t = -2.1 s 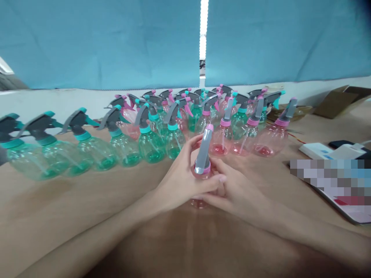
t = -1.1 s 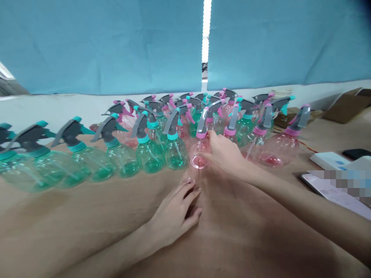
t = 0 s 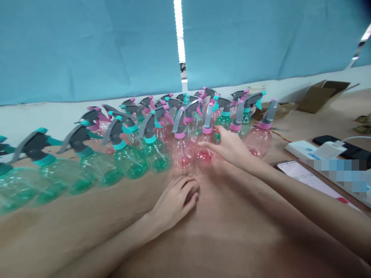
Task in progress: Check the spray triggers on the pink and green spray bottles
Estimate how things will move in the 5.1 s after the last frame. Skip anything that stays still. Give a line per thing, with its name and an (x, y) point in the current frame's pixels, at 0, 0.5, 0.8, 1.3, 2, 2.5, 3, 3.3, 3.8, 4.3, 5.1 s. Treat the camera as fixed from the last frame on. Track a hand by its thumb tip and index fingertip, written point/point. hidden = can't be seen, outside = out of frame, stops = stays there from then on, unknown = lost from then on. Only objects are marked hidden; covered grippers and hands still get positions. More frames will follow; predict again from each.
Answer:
pink spray bottle with grey head: (207, 137) (213, 145) (215, 171) (195, 199) (174, 196) (171, 194) (175, 192) (173, 192) stops
left hand: (195, 194)/(199, 186) (198, 186)/(204, 180) (219, 176)/(207, 145) (206, 182)/(211, 159) (183, 185)/(193, 173) (183, 187)/(187, 183) (185, 189)/(196, 168) (187, 189)/(198, 166) (187, 191)/(198, 168) (188, 191)/(197, 168) (184, 191)/(186, 184)
right hand: (202, 143)/(210, 130) (205, 148)/(216, 144) (211, 174)/(219, 170) (184, 241)/(189, 193) (201, 222)/(195, 188) (204, 222)/(197, 188) (206, 222)/(196, 187) (207, 219)/(196, 188) stops

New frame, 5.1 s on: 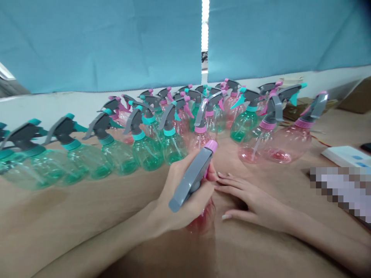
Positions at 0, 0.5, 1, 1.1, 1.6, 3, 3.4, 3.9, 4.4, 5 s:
left hand: (210, 188)/(215, 182) (208, 182)/(221, 162) (211, 183)/(220, 160) (213, 183)/(221, 159) (214, 181)/(223, 158) (210, 182)/(216, 179) (208, 181)/(218, 168) (216, 174)/(220, 161) stops

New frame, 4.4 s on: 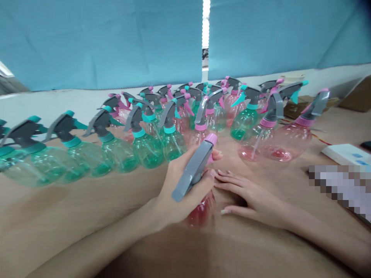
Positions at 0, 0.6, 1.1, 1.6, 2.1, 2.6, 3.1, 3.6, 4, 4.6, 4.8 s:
left hand: (214, 174)/(220, 160) (214, 171)/(221, 159) (213, 174)/(220, 159) (210, 174)/(217, 167) (210, 177)/(220, 167) (215, 169)/(222, 149) (218, 171)/(223, 148) (216, 172)/(224, 149) (214, 172)/(218, 155) (207, 175)/(210, 171) (209, 174)/(218, 166)

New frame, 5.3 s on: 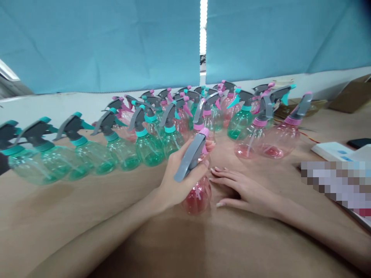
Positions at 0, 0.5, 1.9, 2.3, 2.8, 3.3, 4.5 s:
pink spray bottle with grey head: (195, 172) (202, 170) (226, 134) (225, 132) stops
left hand: (208, 162)/(216, 147) (215, 161)/(220, 145) (210, 182)/(217, 174) (212, 178)/(218, 173) (211, 179)/(217, 175) (221, 173)/(223, 167) (226, 168)/(228, 164)
right hand: (220, 206)/(210, 180) (219, 214)/(208, 176) (220, 148)/(225, 132) (219, 145)/(225, 130) (222, 144)/(224, 122) (268, 140)/(265, 138) (252, 140)/(259, 132)

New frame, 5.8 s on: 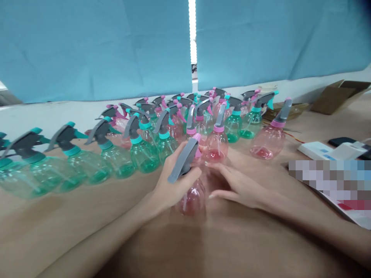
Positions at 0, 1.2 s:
left hand: (195, 170)/(195, 163) (200, 168)/(203, 161)
right hand: (211, 197)/(204, 168) (216, 196)/(209, 174)

